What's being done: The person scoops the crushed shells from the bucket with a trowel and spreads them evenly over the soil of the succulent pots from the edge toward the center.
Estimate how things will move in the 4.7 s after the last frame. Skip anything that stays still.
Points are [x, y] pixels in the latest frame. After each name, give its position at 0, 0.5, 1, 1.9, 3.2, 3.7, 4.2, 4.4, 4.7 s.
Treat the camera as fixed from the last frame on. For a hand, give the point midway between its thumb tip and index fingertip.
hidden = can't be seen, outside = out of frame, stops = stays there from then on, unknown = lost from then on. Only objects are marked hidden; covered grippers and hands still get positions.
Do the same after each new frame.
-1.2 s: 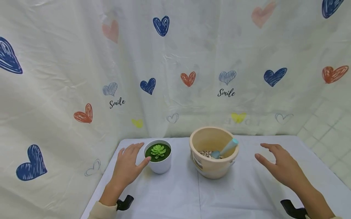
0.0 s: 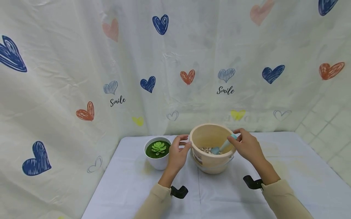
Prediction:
light blue trowel: [224, 145] [219, 146] [218, 144] [217, 143] [215, 142] [215, 141] stops
right hand: [236, 135] [230, 139] [226, 138] [224, 137] [225, 134] [227, 131] [229, 130] stops

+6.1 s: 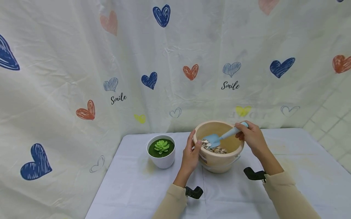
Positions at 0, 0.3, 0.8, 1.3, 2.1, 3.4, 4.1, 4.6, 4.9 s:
light blue trowel: [225, 136] [230, 136] [232, 135] [233, 131] [216, 126] [182, 132] [178, 134] [176, 136] [176, 136]
left hand: [202, 135] [202, 135] [201, 135] [188, 133] [153, 141] [164, 150] stops
right hand: [240, 126] [247, 128] [253, 128] [254, 124] [236, 120] [200, 124] [193, 126] [190, 128] [190, 129]

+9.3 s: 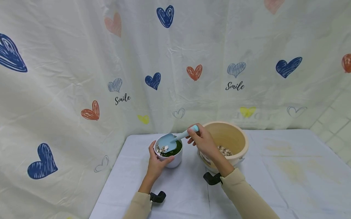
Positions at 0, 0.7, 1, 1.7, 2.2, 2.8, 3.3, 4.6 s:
light blue trowel: [179, 137] [178, 137] [178, 137] [177, 137] [177, 137] [177, 137] [176, 136] [198, 121]
left hand: [169, 149] [168, 148] [167, 147] [166, 147] [166, 148] [168, 148] [168, 148] [160, 142]
right hand: [193, 130] [192, 130] [191, 130] [192, 130] [191, 131] [190, 131] [190, 131] [220, 118]

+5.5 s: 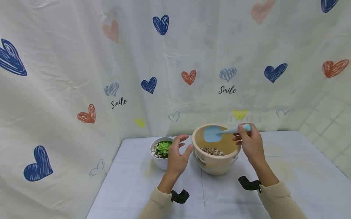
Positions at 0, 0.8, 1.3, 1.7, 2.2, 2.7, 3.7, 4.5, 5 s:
light blue trowel: [227, 131] [225, 139] [218, 140] stops
right hand: [243, 127] [236, 132] [224, 133] [224, 135] [223, 136] [223, 137] [225, 135] [228, 131] [228, 130]

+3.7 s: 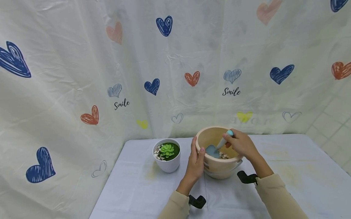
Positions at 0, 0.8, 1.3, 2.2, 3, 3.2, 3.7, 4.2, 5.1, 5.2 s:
light blue trowel: [219, 146] [220, 145] [221, 144] [221, 143] [221, 142] [221, 142] [223, 140] [227, 139] [233, 138] [233, 138]
right hand: [229, 137] [232, 133] [232, 133] [233, 133] [234, 132] [235, 131] [238, 130] [245, 129] [254, 130] [254, 130]

